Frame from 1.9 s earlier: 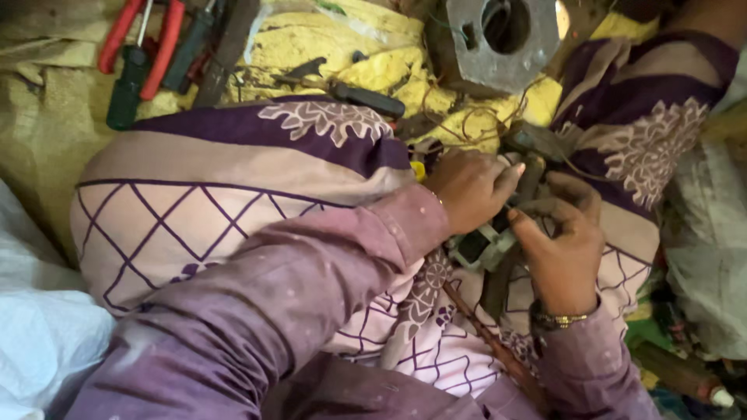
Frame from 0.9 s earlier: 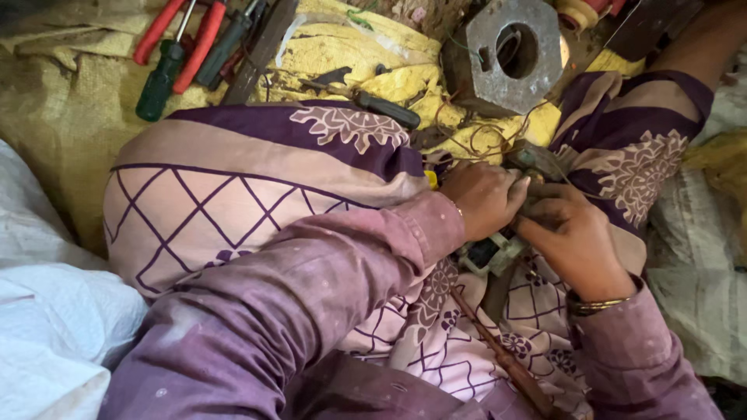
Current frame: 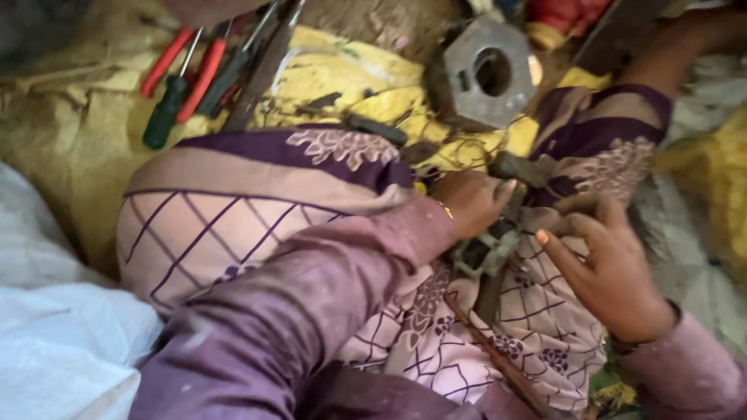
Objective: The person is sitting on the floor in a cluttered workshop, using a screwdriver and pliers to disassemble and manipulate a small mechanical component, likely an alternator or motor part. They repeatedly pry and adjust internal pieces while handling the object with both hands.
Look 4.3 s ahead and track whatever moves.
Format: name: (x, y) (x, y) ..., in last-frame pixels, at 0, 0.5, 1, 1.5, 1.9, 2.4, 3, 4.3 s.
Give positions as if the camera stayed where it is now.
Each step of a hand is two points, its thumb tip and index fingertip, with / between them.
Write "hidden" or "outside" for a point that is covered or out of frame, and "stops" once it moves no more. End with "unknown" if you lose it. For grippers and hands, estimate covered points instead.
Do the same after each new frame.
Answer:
electric motor body with copper windings: (488, 239) (482, 247) (479, 226) (744, 71) (556, 97) (545, 102) (528, 93) (526, 72)
metal motor end bracket: hidden hidden hidden hidden hidden (486, 94) (480, 91) (431, 107)
left hand: (518, 182)/(499, 197) (448, 270)/(504, 216) (478, 267)/(490, 193) (722, 174)/outside (515, 152)/(602, 96) (454, 143)/(454, 38) (471, 121)/(481, 68) (476, 56)/(398, 26)
right hand: (547, 241)/(560, 234) (556, 345)/(565, 335) (583, 339)/(587, 335) (561, 335)/(570, 333) (562, 340)/(570, 338) (510, 349)/(517, 334) (494, 260)/(543, 228) (515, 262)/(524, 246)

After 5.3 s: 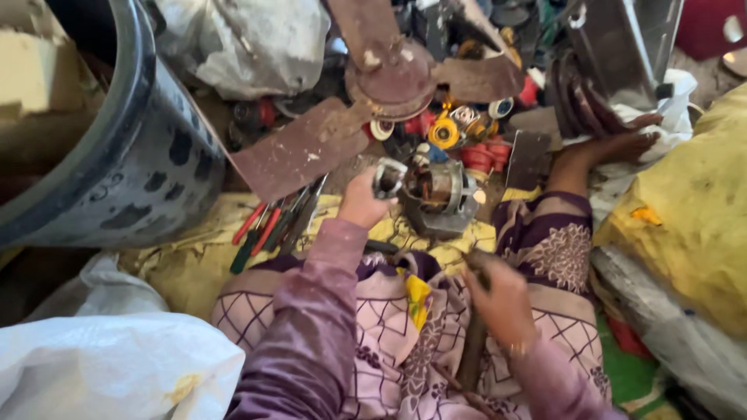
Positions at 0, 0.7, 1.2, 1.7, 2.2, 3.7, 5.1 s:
metal motor end bracket: (389, 178) (411, 194) (405, 195) (405, 192) (399, 184) hidden hidden
red-handled pliers: (259, 222) (259, 222) (259, 222) (259, 222) (259, 222) (259, 222) (362, 197)
left hand: (395, 200)/(387, 178) (401, 190)/(402, 187) (390, 188)/(392, 187) (393, 190)/(397, 182) (411, 209)/(394, 183) (409, 160)/(412, 159) (461, 209)/(462, 203)
right hand: (464, 273)/(472, 259) (403, 224)/(421, 220) (407, 219)/(423, 227) (419, 226)/(429, 216) (501, 258)/(506, 252) (289, 216)/(278, 198) (363, 215)/(369, 208)

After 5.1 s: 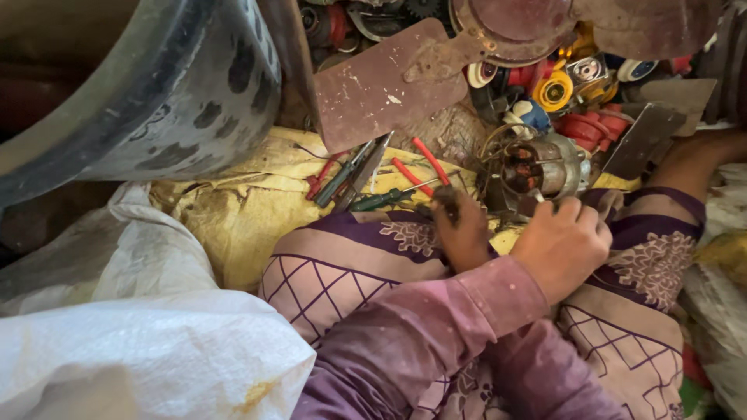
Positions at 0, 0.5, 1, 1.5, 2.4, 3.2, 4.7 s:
metal motor end bracket: hidden hidden hidden (518, 201) (554, 226) (582, 261) (502, 158)
red-handled pliers: (427, 173) (403, 178) (535, 313) (579, 344) (534, 342) (537, 326) (534, 342)
left hand: (591, 242)/(592, 233) (587, 226)/(590, 217) (555, 215)/(552, 197) (517, 224)/(518, 191) (535, 239)/(577, 214) (566, 259)/(594, 257) (518, 155)/(495, 140)
right hand: (437, 204)/(444, 196) (430, 197)/(428, 185) (560, 336)/(564, 318) (585, 356)/(563, 345) (547, 362)/(515, 332) (561, 344)/(516, 314) (551, 332)/(519, 335)

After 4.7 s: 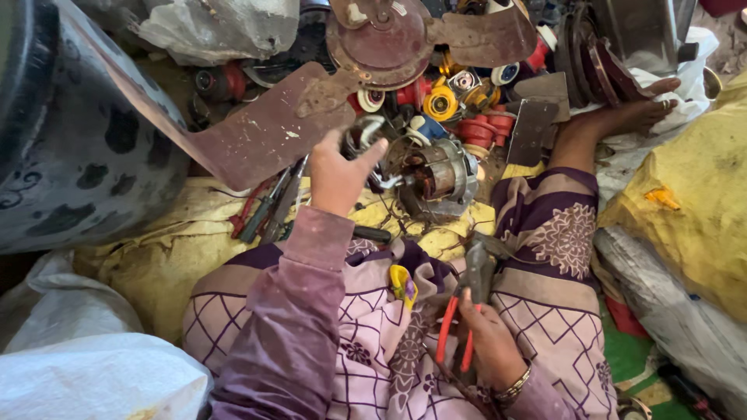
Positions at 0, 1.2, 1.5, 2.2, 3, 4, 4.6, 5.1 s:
metal motor end bracket: (372, 149) (347, 144) (362, 154) (373, 158) (383, 162) (491, 274) (456, 311) (464, 323)
red-handled pliers: (463, 309) (445, 302) (432, 284) (397, 232) (415, 238) (482, 310) (448, 320) (448, 320)
left hand: (382, 144)/(363, 135) (329, 118)/(328, 119) (335, 120)/(345, 130) (351, 120)/(358, 129) (373, 128)/(373, 122) (456, 255)/(498, 202) (458, 286)/(470, 269) (472, 300)/(484, 288)
right hand: (465, 295)/(442, 306) (435, 313)/(425, 330) (429, 286)/(412, 281) (395, 224)/(382, 244) (407, 226)/(408, 253) (470, 313)/(480, 285) (493, 339)/(492, 318) (479, 342)/(479, 330)

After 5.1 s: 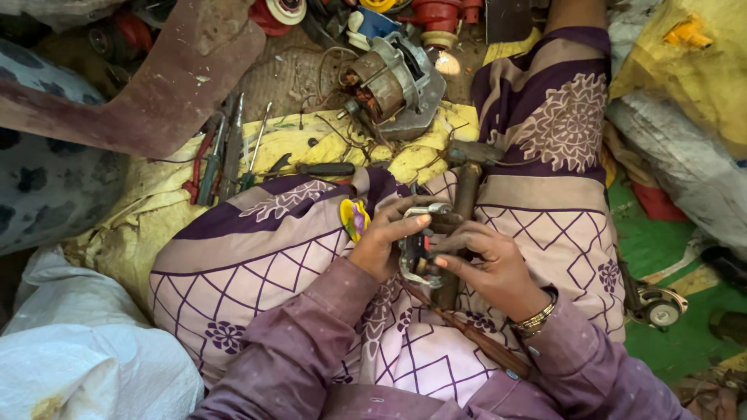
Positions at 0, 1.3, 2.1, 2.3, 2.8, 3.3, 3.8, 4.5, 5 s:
metal motor end bracket: (420, 245) (423, 245) (422, 245) (421, 243) (318, 168) (369, 201) (396, 214) (418, 237) (418, 235)
long reddish screwdriver: (473, 335) (473, 335) (473, 335) (473, 335) (473, 335) (458, 315) (553, 287) (508, 319) (504, 316)
left hand: (422, 221)/(443, 203) (410, 194)/(449, 210) (413, 193)/(450, 205) (425, 204)/(441, 204) (272, 147)/(310, 137) (346, 160)/(374, 173) (388, 170)/(417, 191) (422, 200)/(442, 216) (418, 197)/(439, 202)
right hand: (440, 262)/(440, 249) (450, 238)/(455, 228) (452, 240)/(457, 231) (455, 238)/(459, 228) (468, 217)/(462, 215) (461, 340)/(477, 321) (582, 346)/(583, 309) (542, 368)/(537, 329) (536, 368)/(530, 328)

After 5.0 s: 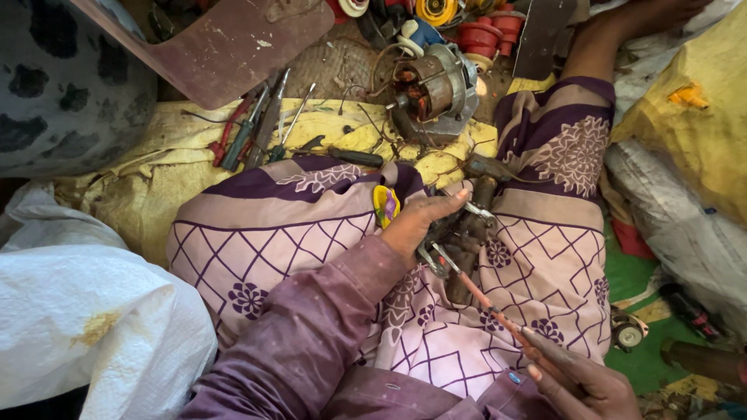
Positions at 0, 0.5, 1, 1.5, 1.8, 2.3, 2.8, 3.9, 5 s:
metal motor end bracket: (453, 231) (456, 231) (453, 227) (436, 218) (437, 213) (432, 208) (452, 222) (465, 240) (465, 248)
long reddish screwdriver: (508, 324) (502, 326) (512, 312) (528, 307) (543, 302) (525, 296) (507, 314) (484, 298) (491, 267)
left hand: (462, 195)/(475, 205) (459, 195)/(474, 199) (453, 192)/(466, 200) (398, 169)/(443, 181) (395, 163)/(449, 171) (391, 160)/(441, 168) (432, 179)/(443, 204) (457, 194)/(471, 202) (460, 212)/(473, 222)
right hand: (538, 373)/(535, 336) (547, 363)/(522, 340) (532, 356)/(532, 314) (560, 337)/(567, 313) (615, 343)/(606, 308) (572, 327)/(567, 309) (522, 343)/(522, 329) (482, 303)/(484, 301) (470, 274)/(484, 276)

